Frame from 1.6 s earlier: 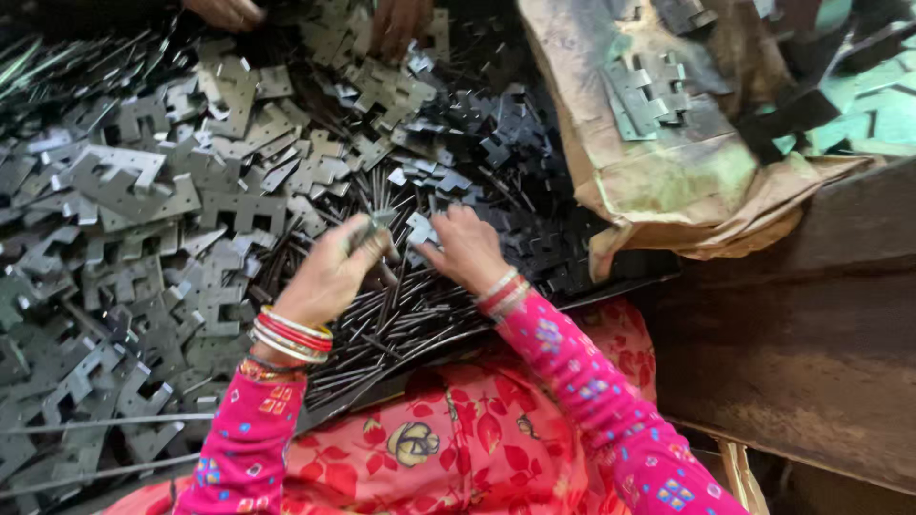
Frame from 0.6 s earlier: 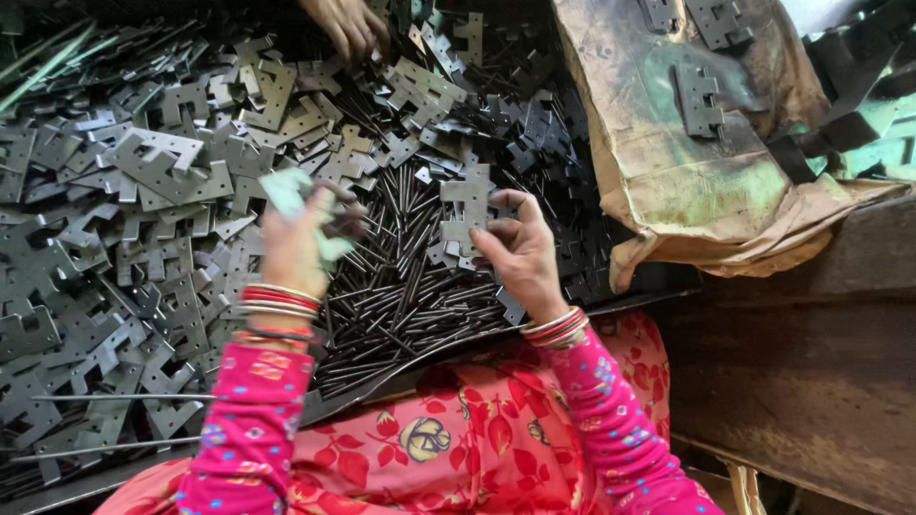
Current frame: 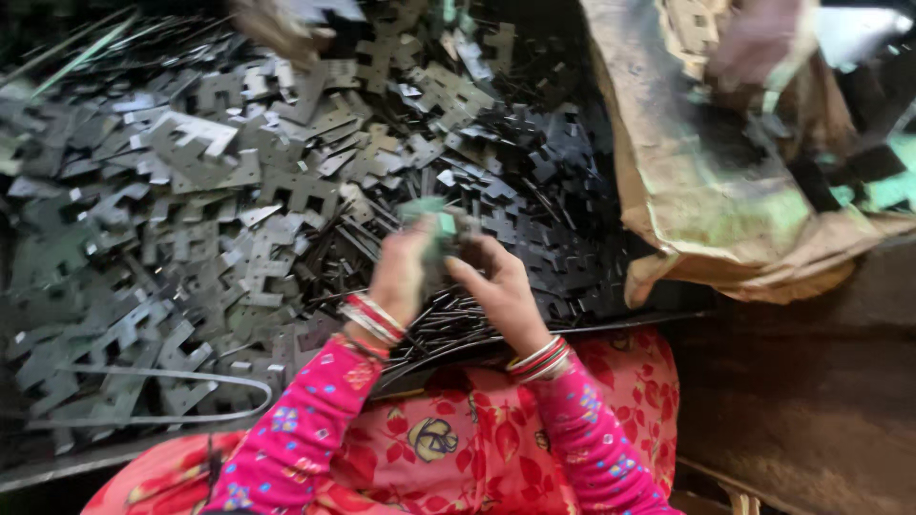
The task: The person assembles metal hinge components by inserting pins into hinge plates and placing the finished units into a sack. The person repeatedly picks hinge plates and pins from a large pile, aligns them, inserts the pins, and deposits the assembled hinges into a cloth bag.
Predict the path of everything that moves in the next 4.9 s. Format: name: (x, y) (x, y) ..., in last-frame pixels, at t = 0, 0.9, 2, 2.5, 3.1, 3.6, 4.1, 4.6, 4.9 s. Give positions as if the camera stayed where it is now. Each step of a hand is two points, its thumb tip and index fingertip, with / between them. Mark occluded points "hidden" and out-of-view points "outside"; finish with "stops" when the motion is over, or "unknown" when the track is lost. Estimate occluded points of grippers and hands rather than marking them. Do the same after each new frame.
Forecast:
large notched steel hinge plate: (428, 236) (718, 129) (716, 128) (716, 128) (716, 128) (716, 128) (716, 128) hidden hidden
small notched steel hinge plate: (447, 246) (735, 127) (728, 125) (728, 125) (728, 125) (728, 125) (728, 125) hidden hidden
thin steel hinge pin: hidden (745, 118) (711, 125) (711, 125) (711, 125) (711, 125) (711, 125) hidden hidden
large notched steel hinge plate: hidden (311, 214) (416, 230) (385, 201) (413, 232) (448, 260) (469, 253) (705, 100) (721, 126)
small notched steel hinge plate: hidden hidden (497, 241) (495, 249) (427, 243) (460, 255) (483, 251) (719, 99) (735, 125)
thin steel hinge pin: hidden hidden hidden (410, 253) (445, 245) (471, 239) (488, 238) hidden hidden
large notched steel hinge plate: hidden hidden hidden hidden hidden hidden hidden (277, 185) (335, 183)
left hand: (428, 210)/(460, 214) (326, 217)/(298, 198) (425, 253)/(404, 237) (413, 222)/(415, 224) (382, 195)/(425, 205) (416, 221)/(393, 218) (308, 212)/(286, 208) (259, 141)/(265, 153) (349, 176)/(376, 184)
right hand: (456, 258)/(453, 238) (731, 127)/(759, 124) (505, 271)/(513, 244) (491, 277)/(521, 247) (424, 260)/(436, 238) (466, 268)/(460, 257) (480, 263)/(479, 249) (713, 95)/(727, 100) (612, 147)/(633, 140)

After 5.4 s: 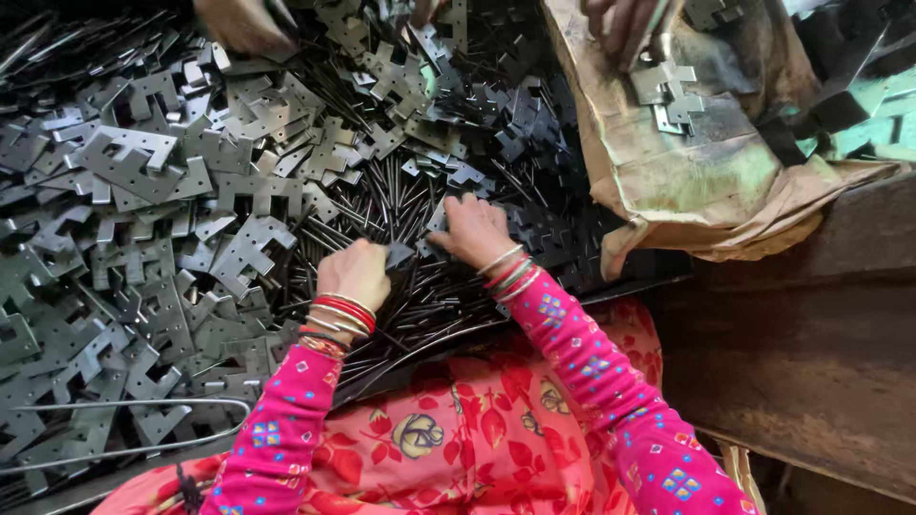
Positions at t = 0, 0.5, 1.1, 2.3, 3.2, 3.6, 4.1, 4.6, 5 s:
large notched steel hinge plate: (396, 255) (250, 195) (350, 227) (403, 254) (600, 132) (697, 72) stops
small notched steel hinge plate: (441, 217) (446, 224) (446, 215) (416, 254) (611, 132) (711, 70) stops
thin steel hinge pin: hidden (310, 200) (369, 227) (416, 239) hidden hidden hidden hidden hidden
large notched steel hinge plate: hidden hidden hidden hidden (314, 186) (377, 254) (381, 254) (385, 255) (322, 215)
small notched steel hinge plate: hidden hidden hidden hidden hidden hidden hidden (466, 247) (477, 228)
small notched steel hinge plate: hidden hidden hidden hidden hidden (456, 229) (506, 212) hidden hidden
left hand: (385, 272)/(381, 266) (265, 171)/(284, 183) (357, 203)/(382, 210) (282, 244)/(246, 235) (346, 213)/(342, 191) (362, 276)/(356, 269) (368, 287)/(356, 280) (393, 273)/(373, 272) (335, 195)/(351, 189)
right hand: (432, 239)/(453, 216) (457, 230)/(437, 207) (449, 209)/(461, 212) (414, 272)/(418, 256) (676, 90)/(731, 64) (451, 261)/(446, 247) (535, 215)/(513, 216) (472, 261)/(478, 237) (481, 239)/(487, 213)

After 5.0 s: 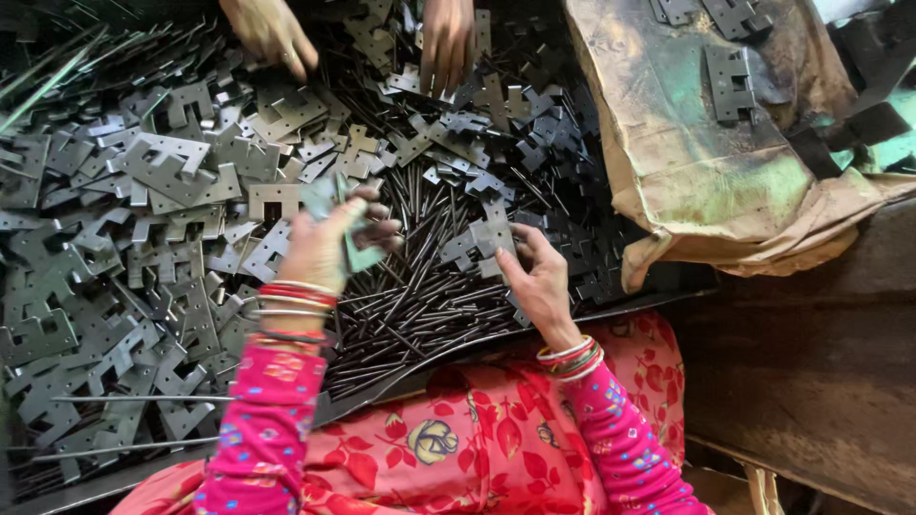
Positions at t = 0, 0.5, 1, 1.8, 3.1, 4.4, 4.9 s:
large notched steel hinge plate: (341, 222) (386, 248) (535, 182) (707, 101) stops
small notched steel hinge plate: (492, 237) (405, 256) (551, 183) (723, 101) stops
thin steel hinge pin: (343, 215) (409, 237) hidden hidden hidden hidden hidden
large notched steel hinge plate: hidden hidden hidden (431, 207) (333, 210) (338, 226) (406, 246)
small notched steel hinge plate: hidden hidden hidden hidden (474, 271) (487, 259) (418, 252)
left hand: (354, 203)/(370, 197) (377, 219)/(407, 218) (344, 221)/(292, 169) (425, 226)/(423, 222) (356, 191)/(377, 207) (349, 194)/(359, 198) (380, 200)/(427, 212)
right hand: (496, 248)/(503, 222) (432, 265)/(436, 239) (562, 211)/(570, 197) (503, 215)/(514, 196) (477, 279)/(487, 265) (484, 255)/(486, 248) (443, 228)/(444, 220)

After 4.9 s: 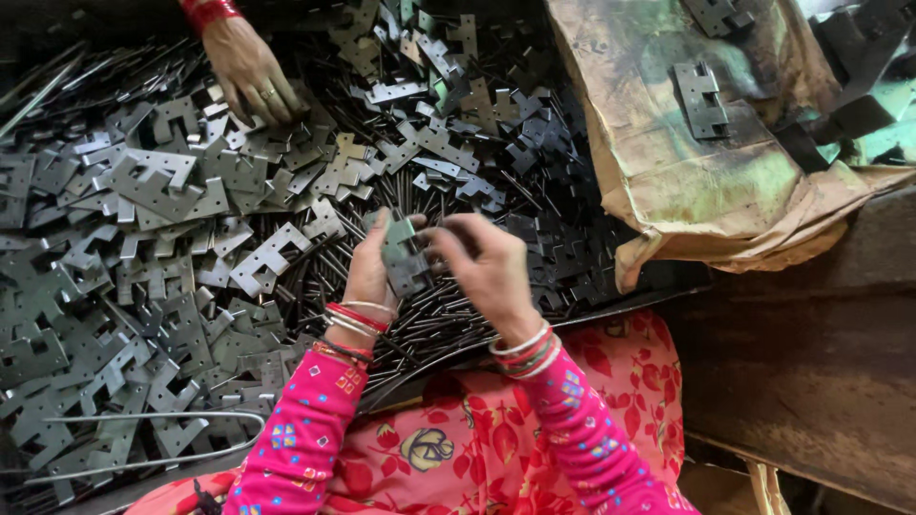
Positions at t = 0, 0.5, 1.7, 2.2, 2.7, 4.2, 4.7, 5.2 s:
large notched steel hinge plate: (401, 255) (452, 269) (733, 105) (715, 131) hidden hidden hidden hidden
small notched steel hinge plate: (412, 260) (465, 265) (750, 107) (727, 128) hidden hidden hidden hidden
large notched steel hinge plate: hidden hidden (411, 199) (311, 211) (279, 241) (387, 264) (398, 263) (684, 67)
small notched steel hinge plate: hidden hidden hidden (437, 241) (394, 227) (401, 255) (410, 257) (701, 62)
large notched steel hinge plate: hidden hidden hidden hidden hidden hidden (281, 221) (221, 166)
left hand: (376, 209)/(424, 219) (369, 237)/(332, 210) (378, 208)/(386, 195) (324, 222)/(320, 206) (291, 255)/(275, 246) (326, 233)/(323, 239) (253, 214)/(239, 217) (210, 176)/(204, 151)
right hand: (438, 235)/(439, 227) (468, 271)/(467, 262) (727, 110)/(791, 85) (443, 267)/(428, 257) (399, 241)/(396, 229) (408, 274)/(405, 259) (414, 277)/(409, 255) (700, 73)/(710, 68)

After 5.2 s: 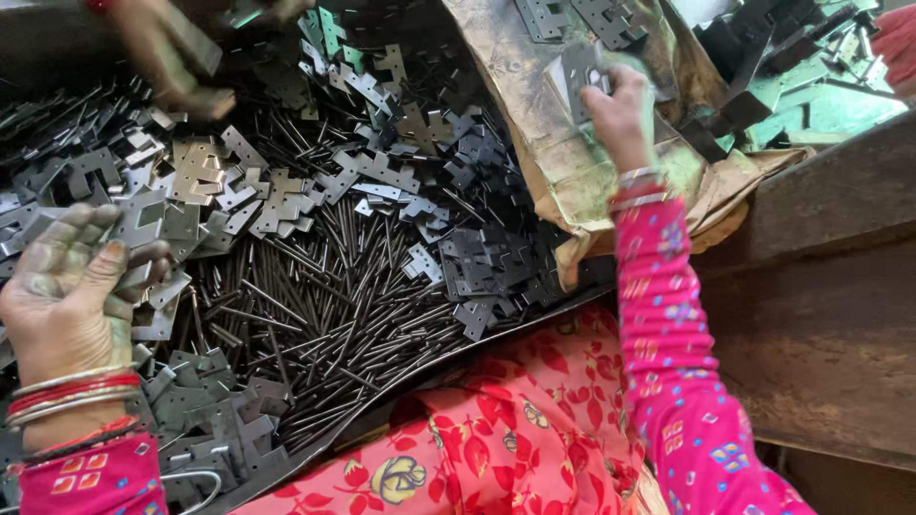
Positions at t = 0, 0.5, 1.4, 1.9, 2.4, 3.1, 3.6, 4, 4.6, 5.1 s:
large notched steel hinge plate: (122, 229) (223, 281) (252, 300) (279, 303) (313, 315) (348, 304) (564, 82) (555, 98) stops
small notched steel hinge plate: hidden (412, 262) (382, 274) (310, 263) (329, 303) (360, 299) (575, 77) (564, 93) stops
thin steel hinge pin: hidden (269, 362) (290, 318) (300, 299) hidden hidden hidden (557, 90) (557, 90) hidden
large notched steel hinge plate: hidden hidden hidden hidden hidden hidden (167, 276) (256, 316) (315, 313) (188, 282)
left hand: (110, 241)/(100, 216) (226, 280)/(238, 267) (278, 312)/(263, 311) (279, 269)/(305, 265) (308, 268)/(348, 271) (250, 367)/(245, 362) (126, 279)/(127, 277) (253, 295)/(275, 298) (333, 327)/(319, 320) (246, 274)/(249, 278)
right hand: (585, 88)/(593, 83) (399, 224)/(411, 208) (396, 280)/(400, 261) (336, 286)/(329, 249) (343, 313)/(334, 298) (366, 308)/(364, 297) (569, 82)/(574, 77) (467, 184)/(474, 173) (404, 260)/(410, 244) (404, 248)/(408, 245)

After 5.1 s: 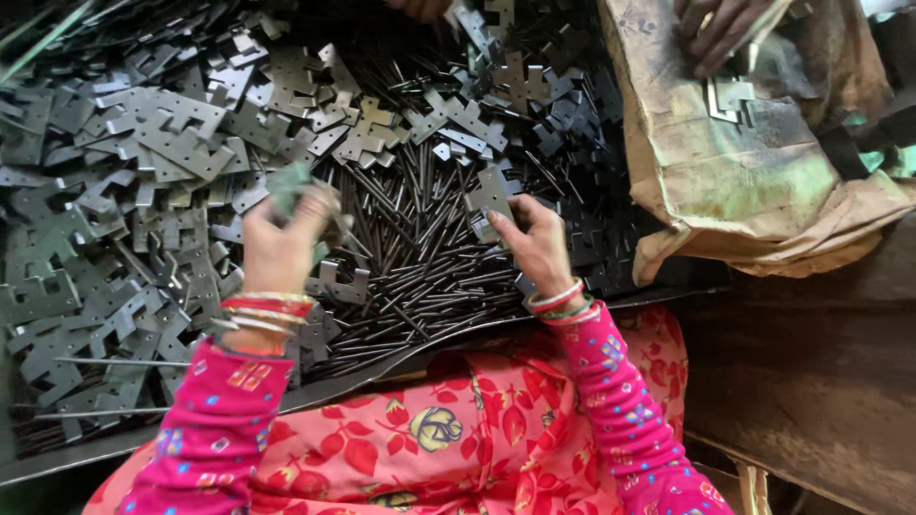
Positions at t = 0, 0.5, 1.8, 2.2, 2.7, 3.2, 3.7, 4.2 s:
large notched steel hinge plate: (296, 197) (359, 250) (755, 62) (741, 70) (741, 70) hidden hidden hidden
small notched steel hinge plate: (490, 202) (371, 257) (769, 60) (751, 71) (751, 71) hidden hidden hidden
thin steel hinge pin: (341, 226) (357, 286) hidden (724, 55) hidden hidden hidden hidden
large notched steel hinge plate: hidden hidden (196, 188) (399, 244) (395, 258) (282, 204) (345, 247) (397, 266)
small notched steel hinge plate: hidden hidden (512, 178) (512, 178) (500, 172) (490, 208) (359, 254) (408, 260)
left hand: (338, 201)/(339, 206) (333, 217)/(381, 221) (180, 143)/(229, 143) (401, 251)/(398, 265) (378, 270)/(370, 263) (308, 185)/(320, 194) (317, 209)/(371, 216) (356, 231)/(330, 233)
right hand: (490, 213)/(494, 210) (379, 282)/(389, 249) (764, 63)/(776, 63) (542, 162)/(554, 161) (503, 193)/(512, 181) (514, 217)/(505, 216) (380, 278)/(387, 253) (428, 266)/(419, 259)

